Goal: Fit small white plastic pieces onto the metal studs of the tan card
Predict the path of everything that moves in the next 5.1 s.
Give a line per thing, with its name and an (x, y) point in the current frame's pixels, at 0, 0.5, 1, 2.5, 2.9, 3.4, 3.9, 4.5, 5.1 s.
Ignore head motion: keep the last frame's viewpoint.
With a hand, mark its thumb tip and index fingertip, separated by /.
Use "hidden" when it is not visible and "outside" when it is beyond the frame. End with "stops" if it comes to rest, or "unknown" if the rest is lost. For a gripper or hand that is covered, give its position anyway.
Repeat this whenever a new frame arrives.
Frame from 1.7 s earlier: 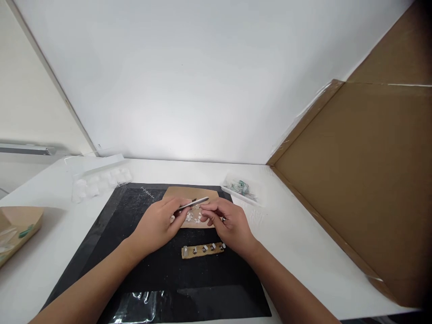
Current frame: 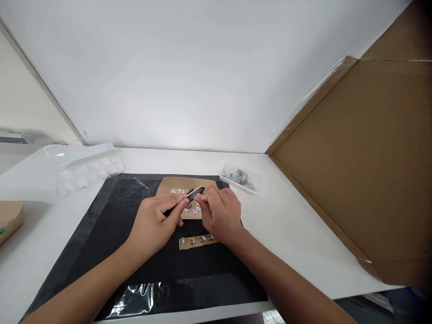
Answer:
black curved tweezers: (188, 198) (189, 196) (182, 185) (162, 196) stops
small clear plastic piece: (196, 197) (191, 200) (202, 188) (198, 209) (199, 214) (201, 215) (200, 222) (203, 232) (193, 241)
left hand: (188, 199)/(191, 211) (188, 199)/(189, 214) (179, 192)/(184, 188) (195, 206)/(201, 214) (199, 211)/(201, 211) (200, 214)/(200, 214) (202, 222)/(197, 224) (204, 227)/(201, 231) (184, 208)/(182, 219)
right hand: (200, 191)/(205, 203) (197, 194)/(202, 206) (204, 189)/(208, 197) (201, 207)/(209, 217) (200, 214)/(212, 225) (194, 216)/(205, 213) (192, 233)/(197, 218) (197, 251)/(204, 231) (186, 259)/(194, 232)

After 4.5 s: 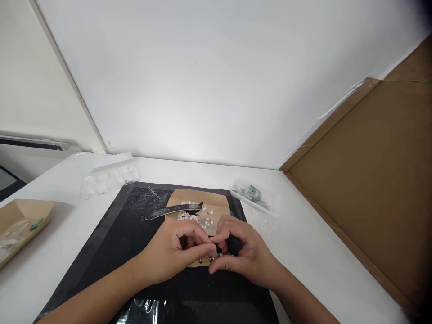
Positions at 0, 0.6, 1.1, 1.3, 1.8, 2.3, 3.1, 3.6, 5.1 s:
small clear plastic piece: (214, 251) (202, 257) stops
left hand: (215, 246)/(212, 250) (196, 223)/(193, 234) (197, 226)/(193, 237) (197, 225)/(194, 236) (197, 226)/(192, 238) (197, 225)/(194, 237) (196, 223)/(191, 236) (196, 224)/(191, 236) (196, 225)/(194, 234)
right hand: (208, 272)/(216, 250) (195, 279)/(204, 250) (193, 277)/(204, 250) (193, 275)/(205, 251) (192, 275)/(205, 253) (198, 283)/(204, 250) (200, 262)/(211, 269) (200, 264)/(212, 269) (207, 261)/(213, 255)

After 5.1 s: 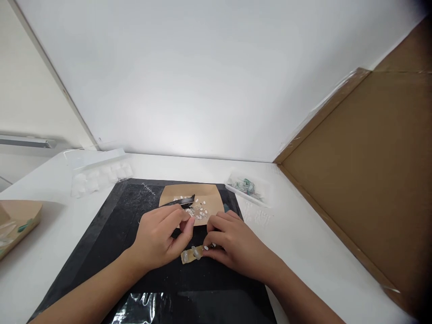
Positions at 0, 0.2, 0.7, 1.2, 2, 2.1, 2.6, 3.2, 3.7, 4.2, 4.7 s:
small metal stud with white plastic cap: (207, 248) (206, 248) (211, 233) (210, 235) (207, 238) (207, 238) (205, 232) (207, 231) (206, 236) stops
left hand: (191, 219)/(189, 227) (192, 222)/(191, 229) (194, 229)/(201, 226) (201, 243)/(212, 242) (201, 241)/(205, 243) (200, 240)/(204, 243) (198, 230)/(203, 232) (201, 231)/(206, 231) (204, 234)/(203, 238) (203, 241)/(202, 242) (199, 238)/(206, 235)
right hand: (203, 253)/(208, 247) (202, 249)/(208, 247) (209, 232)/(211, 236) (205, 236)/(208, 239) (207, 239)/(210, 243) (206, 240)/(209, 243) (206, 237)/(205, 236) (208, 234)/(211, 239) (208, 239)/(212, 243) (211, 241)/(210, 242) (211, 237)/(210, 237)

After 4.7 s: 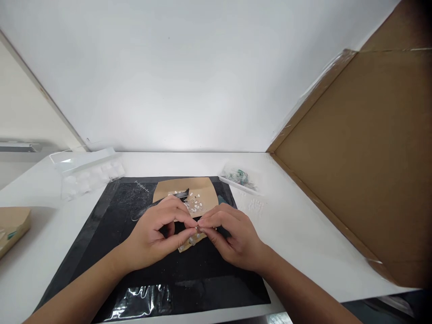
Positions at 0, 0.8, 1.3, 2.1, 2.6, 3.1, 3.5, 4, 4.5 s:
small metal stud with white plastic cap: (198, 227) (199, 227) (198, 236) (206, 229) (206, 229) (207, 227) (206, 222) (202, 234) (201, 240)
left hand: (191, 230)/(197, 227) (197, 238)/(199, 226) (199, 254)/(198, 232) (199, 251)/(198, 232) (199, 253)/(198, 230) (199, 253)/(198, 231) (197, 237)/(202, 227) (196, 237)/(206, 233) (196, 238)/(202, 241)
right hand: (204, 228)/(202, 228) (204, 228)/(203, 231) (204, 237)/(192, 223) (206, 233)/(198, 220) (207, 229)/(197, 214) (209, 228)/(196, 217) (204, 225)/(200, 204) (200, 240)/(201, 207) (201, 247)/(200, 217)

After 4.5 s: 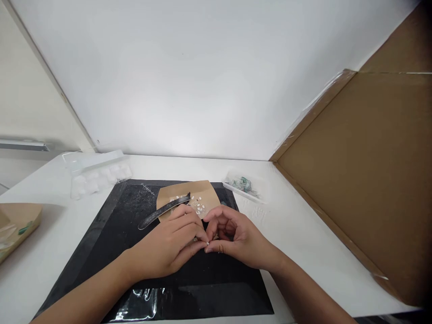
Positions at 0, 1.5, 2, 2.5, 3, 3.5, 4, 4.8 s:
small metal stud with white plastic cap: (207, 244) (204, 225) (205, 225) (204, 226) (205, 229) (205, 229) (202, 235) (203, 232)
left hand: (202, 242)/(208, 245) (199, 227)/(206, 223) (200, 228)/(205, 226) (199, 230)/(205, 227) (200, 230)/(206, 229) (201, 231)/(206, 231) (196, 234)/(199, 239) (198, 232)/(202, 236)
right hand: (207, 251)/(206, 222) (209, 229)/(209, 231) (209, 227)/(212, 232) (209, 227)/(213, 234) (210, 229)/(212, 234) (210, 228)/(215, 235) (209, 230)/(215, 244) (210, 227)/(216, 240)

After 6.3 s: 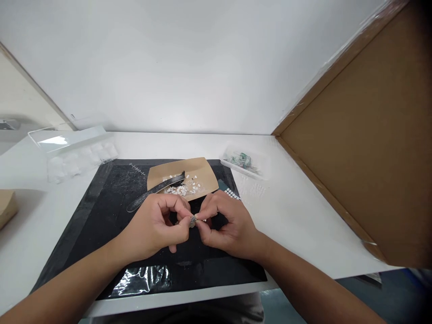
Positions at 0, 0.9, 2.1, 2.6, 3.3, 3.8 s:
small metal stud with white plastic cap: (192, 221) (199, 217) (201, 224) (201, 212) (200, 218) (199, 220)
left hand: (196, 227)/(188, 229) (196, 223)/(200, 213) (194, 223)/(201, 223) (192, 216)/(202, 211) (194, 222)/(197, 221) (195, 226)/(198, 219)

